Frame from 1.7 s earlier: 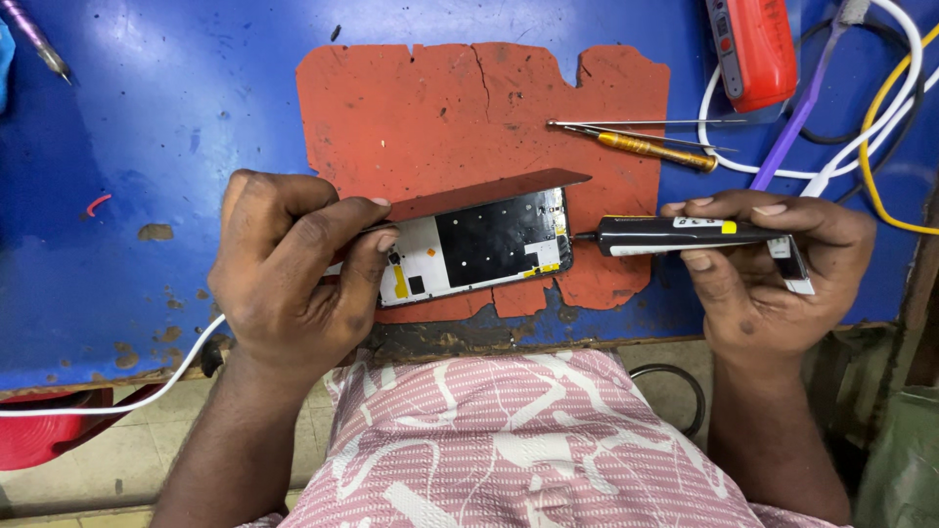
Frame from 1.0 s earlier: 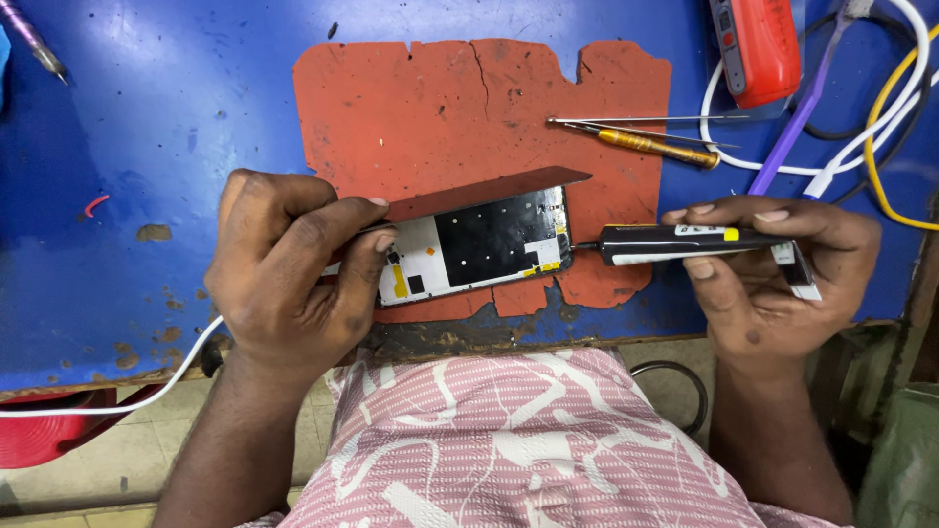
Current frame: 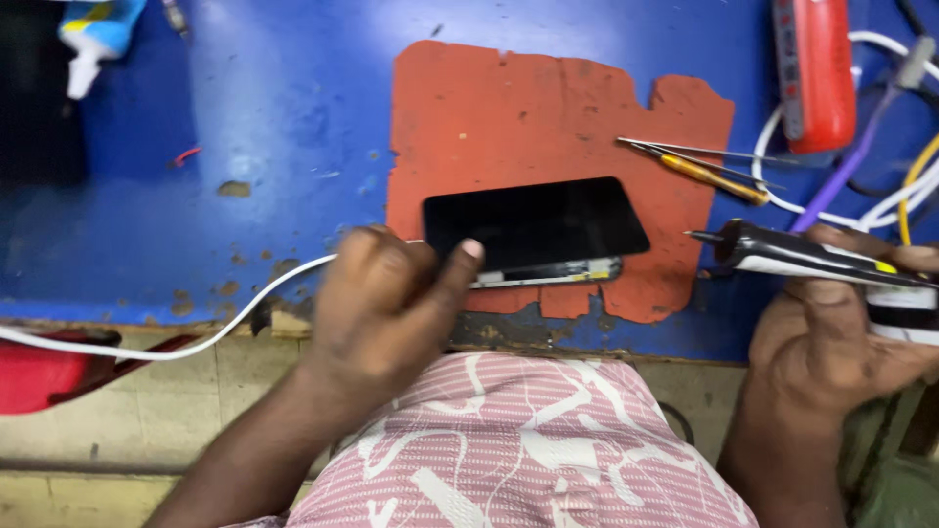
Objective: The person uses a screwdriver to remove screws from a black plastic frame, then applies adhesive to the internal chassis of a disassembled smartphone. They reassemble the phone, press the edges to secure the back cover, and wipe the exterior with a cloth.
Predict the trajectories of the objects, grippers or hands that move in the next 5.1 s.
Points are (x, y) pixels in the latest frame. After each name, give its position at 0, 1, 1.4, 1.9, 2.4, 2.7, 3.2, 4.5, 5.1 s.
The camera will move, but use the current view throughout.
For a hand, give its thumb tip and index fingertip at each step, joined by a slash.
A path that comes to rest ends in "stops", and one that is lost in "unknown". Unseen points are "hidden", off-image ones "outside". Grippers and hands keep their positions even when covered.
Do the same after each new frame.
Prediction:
blue smartphone with black screen: (528, 230) (517, 263) (519, 262) (522, 261) (519, 261) (518, 258) (516, 249) (553, 283) (553, 283)
black adhesive tube: (814, 261) (497, 229) (497, 216) (488, 214) (507, 212) (527, 212) (653, 188) (714, 229) (685, 228)
left hand: (460, 277)/(472, 252) (474, 301)/(462, 309) (477, 306)/(465, 304) (479, 307)/(465, 305) (477, 306)/(463, 297) (475, 305)/(461, 295) (471, 296)/(461, 298) (517, 219)/(520, 191) (567, 253)/(557, 224)
right hand: (822, 269)/(897, 251) (527, 238)/(565, 210) (529, 222)/(558, 183) (521, 216)/(544, 181) (533, 215)/(559, 186) (551, 209)/(580, 187) (669, 197)/(726, 170) (721, 233)/(741, 182) (692, 230)/(702, 180)

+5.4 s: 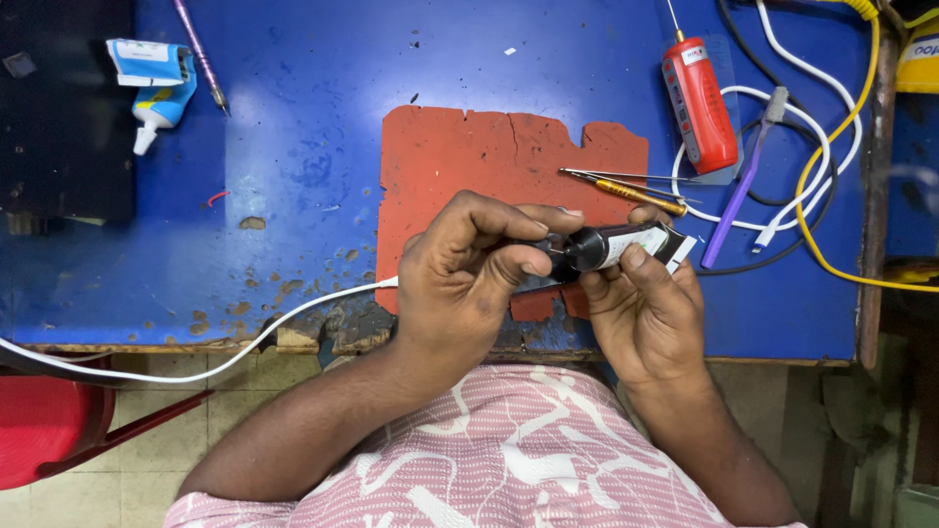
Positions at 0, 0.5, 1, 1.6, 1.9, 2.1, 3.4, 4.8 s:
blue smartphone with black screen: (528, 276) (528, 276) (528, 276) (510, 258) (517, 271) (511, 273) (497, 216) (438, 157)
black adhesive tube: (624, 246) (635, 247) (653, 249) (712, 142) stops
left hand: (539, 251)/(532, 234) (540, 244)/(524, 230) (559, 262)/(531, 210) (504, 295)/(489, 224) (495, 287)/(492, 260) (480, 286)/(474, 263) (493, 232)/(492, 189) (454, 176)/(434, 110)
right hand: (635, 249)/(635, 214) (643, 257)/(661, 221) (663, 252)/(698, 216) (681, 205)/(731, 158) (574, 270)/(585, 217) (554, 275)/(552, 252) (507, 248)/(507, 210) unknown

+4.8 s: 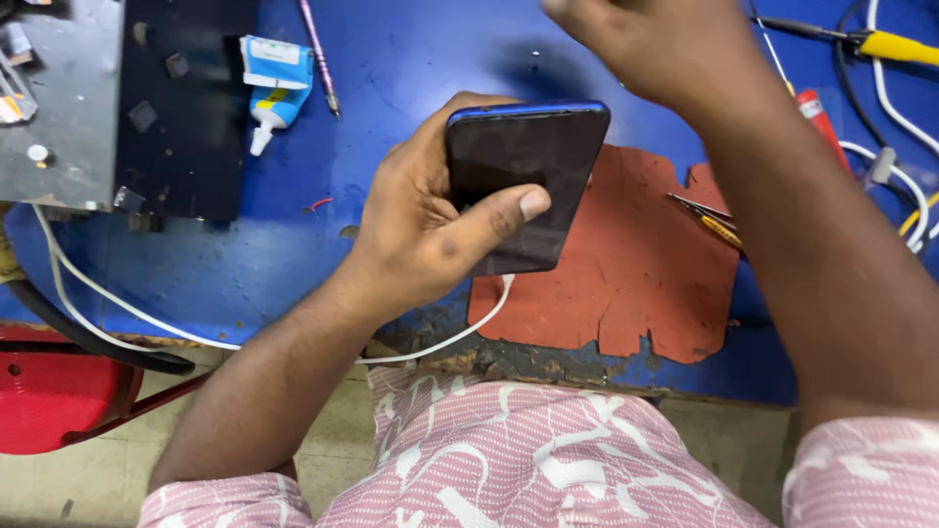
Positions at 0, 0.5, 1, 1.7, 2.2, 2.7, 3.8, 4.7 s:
blue smartphone with black screen: (521, 179) (506, 170) (528, 175) (520, 198) (501, 182) (424, 149) (521, 166) (546, 207)
small stained white cloth: hidden hidden (674, 13) (538, 153) (561, 102) (517, 223) (530, 208) (549, 124)
left hand: (535, 198)/(522, 136) (520, 187)/(509, 129) (542, 190)/(533, 141) (542, 210)/(535, 160) (522, 192)/(494, 140) (455, 157)/(399, 100) (533, 159)/(522, 98) (532, 129)/(540, 91)

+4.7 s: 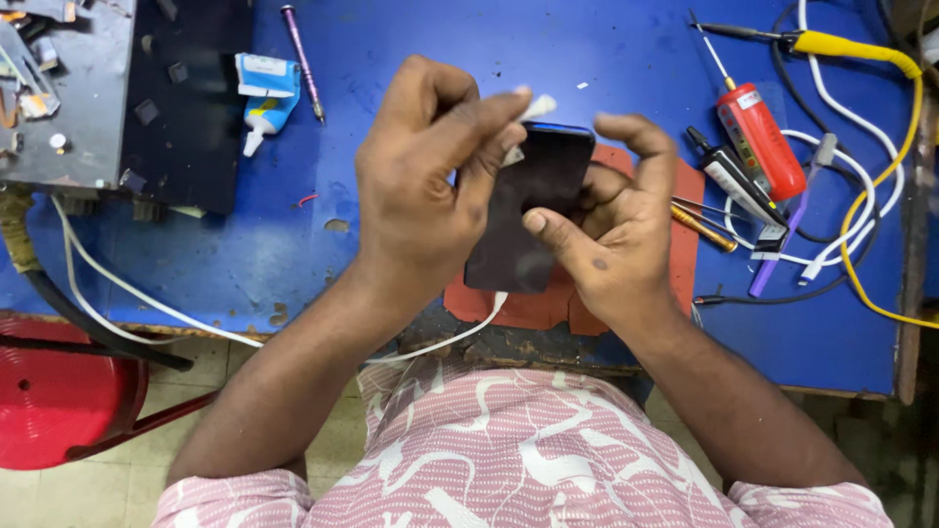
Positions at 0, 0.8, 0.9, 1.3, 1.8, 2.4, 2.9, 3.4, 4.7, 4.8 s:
blue smartphone with black screen: (528, 202) (568, 174) (581, 167) (615, 137) (582, 145) (590, 181) (561, 198) (602, 151) (584, 169) (581, 169)
small stained white cloth: (528, 120) (507, 202) (512, 207) (509, 223) (478, 217) (493, 206) (520, 72) (485, 229) (379, 113) (379, 113)
white charging cable: (213, 330) (213, 330) (213, 330) (213, 330) (213, 330) (213, 330) (213, 330) (235, 312) (207, 321) (207, 321)
left hand: (512, 126)/(518, 89) (514, 175)/(514, 148) (516, 185)/(515, 160) (504, 215)/(507, 192) (475, 196)/(480, 178) (497, 206)/(492, 195) (499, 104)/(497, 83) (476, 233)/(466, 219) (498, 227)/(491, 216) (498, 228)/(489, 215)
right hand: (536, 215)/(585, 142) (578, 191)/(613, 140) (585, 184)/(621, 135) (628, 152)/(668, 106) (595, 161)/(619, 98) (541, 223)/(536, 208) (535, 232)/(533, 206) (601, 165)/(589, 139) (608, 179)/(612, 140) (606, 179)/(613, 141)

